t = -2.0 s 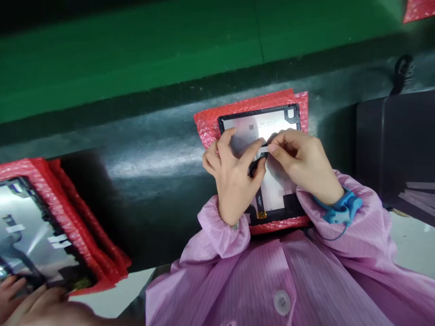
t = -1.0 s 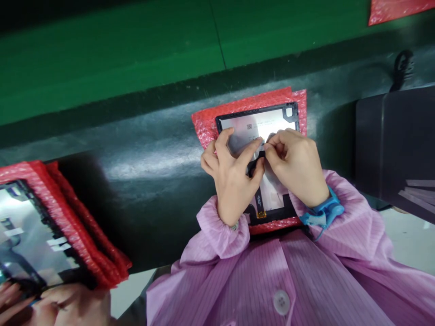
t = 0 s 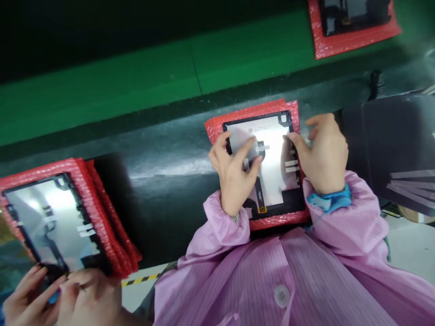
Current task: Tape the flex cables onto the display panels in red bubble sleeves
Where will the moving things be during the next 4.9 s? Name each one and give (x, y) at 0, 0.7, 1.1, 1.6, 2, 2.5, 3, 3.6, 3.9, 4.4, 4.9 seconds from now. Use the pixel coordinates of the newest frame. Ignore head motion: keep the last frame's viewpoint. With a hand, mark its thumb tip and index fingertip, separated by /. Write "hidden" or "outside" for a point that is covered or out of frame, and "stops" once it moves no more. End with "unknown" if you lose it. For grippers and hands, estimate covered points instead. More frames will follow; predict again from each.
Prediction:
left hand: (256, 157)/(250, 139) (231, 170)/(211, 154) (231, 169)/(209, 154) (255, 167)/(246, 152) (259, 159)/(249, 142) (259, 158)/(258, 149) (255, 151)/(256, 153) (259, 154)/(256, 136) (260, 153)/(255, 134) (259, 154)/(260, 143) (258, 154)/(258, 137)
right hand: (292, 135)/(305, 126) (263, 172)/(255, 152) (256, 173)/(253, 147) (275, 146)/(263, 139) (264, 143)/(261, 146) (266, 145)/(266, 152) (267, 148)/(262, 146) (267, 148)/(261, 142) (264, 147)/(262, 143) (269, 146)/(270, 139) (253, 142)/(260, 131)

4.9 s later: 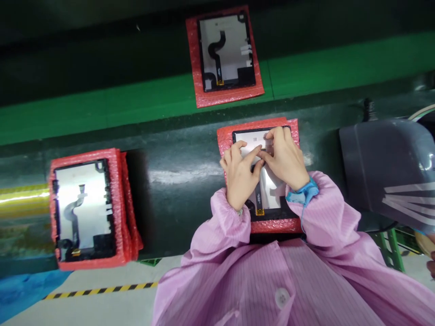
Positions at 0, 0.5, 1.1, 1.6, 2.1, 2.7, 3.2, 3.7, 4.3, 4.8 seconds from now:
display panel on red bubble sleeve: (263, 175) (266, 176) (240, 187) (17, 235) (80, 219) stops
display panel on red bubble sleeve: (226, 53) (226, 53) (226, 53) (192, 57) (167, 61) (254, 173) (266, 180) stops
white tape strip: hidden hidden hidden hidden hidden (428, 239) (428, 239) (429, 300) (250, 184) (249, 182)
left hand: (261, 160)/(261, 145) (234, 179)/(232, 174) (201, 185)/(195, 165) outside/(12, 206) (39, 226)/(6, 225) (222, 177)/(228, 164) (247, 187)/(233, 166) (247, 191)/(246, 176) (252, 202)/(255, 192) (251, 201)/(254, 192)
right hand: (257, 148)/(263, 140) (295, 168)/(297, 176) (261, 172)/(270, 180) unknown

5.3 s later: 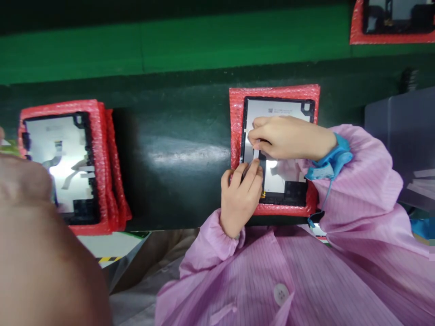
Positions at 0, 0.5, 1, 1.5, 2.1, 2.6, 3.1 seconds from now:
display panel on red bubble sleeve: (397, 14) (397, 14) (397, 14) (397, 14) (397, 14) (342, 11) (293, 8)
short white tape strip: hidden hidden hidden outside outside (353, 151) (300, 137)
left hand: (259, 178)/(264, 170) (260, 176)/(263, 169) (268, 177)/(268, 170) (287, 169)/(289, 145) (287, 82)/(282, 85) unknown
right hand: (256, 141)/(258, 148) (256, 140)/(257, 128) (362, 223)/(353, 221) outside outside (363, 153)/(351, 158) (313, 133)/(308, 139)

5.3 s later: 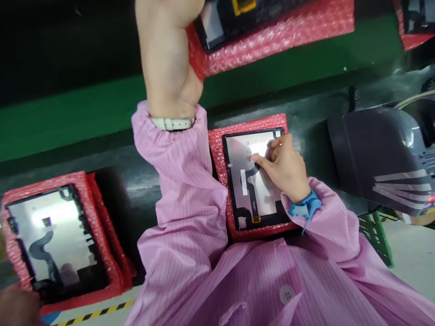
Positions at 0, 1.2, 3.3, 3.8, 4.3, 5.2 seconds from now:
display panel on red bubble sleeve: (257, 179) (264, 194) (167, 159) (126, 128) (46, 68) outside
display panel on red bubble sleeve: (262, 18) (299, 130) (286, 142) (284, 147) (281, 153) (262, 184)
left hand: outside (233, 189)/(228, 191) (127, 150)/(127, 145) unknown
right hand: (251, 157)/(269, 147) (339, 155)/(327, 153) (303, 182)/(309, 160) (313, 161)/(308, 156) (311, 170)/(304, 153) (290, 206)/(291, 184)

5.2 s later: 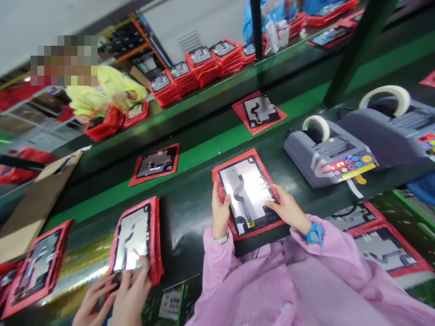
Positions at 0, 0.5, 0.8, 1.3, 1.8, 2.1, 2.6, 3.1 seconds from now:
white tape strip: (355, 188) (351, 187) (321, 224) (237, 199) stops
left hand: (228, 193)/(217, 181) (230, 195)/(226, 182) (226, 195)/(222, 185) (237, 206)/(236, 206) (244, 210)/(239, 208) (244, 210)/(237, 202) (244, 210)/(238, 202) (221, 186)/(223, 189)
right hand: (264, 201)/(264, 187) (360, 190)/(356, 196) (292, 219)/(290, 225) (232, 191)/(236, 193) (231, 192)/(237, 194) (232, 191)/(236, 194) (231, 192)/(235, 192) (242, 152)/(241, 148)

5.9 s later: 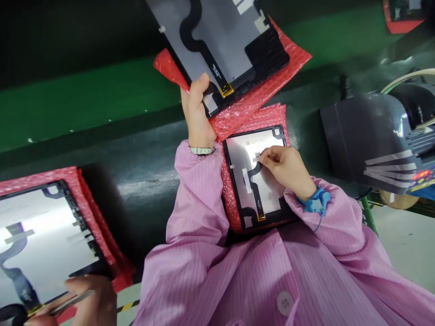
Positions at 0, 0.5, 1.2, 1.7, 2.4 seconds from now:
display panel on red bubble sleeve: (221, 45) (223, 50) (217, 51) (240, 94) (271, 150)
left hand: (204, 76)/(194, 83) (201, 80)/(191, 80) (197, 80)/(188, 76) unknown
right hand: (260, 157)/(260, 162) (255, 159)/(261, 163) (262, 156)/(264, 162) (264, 158)/(267, 159) (341, 150)/(294, 154)

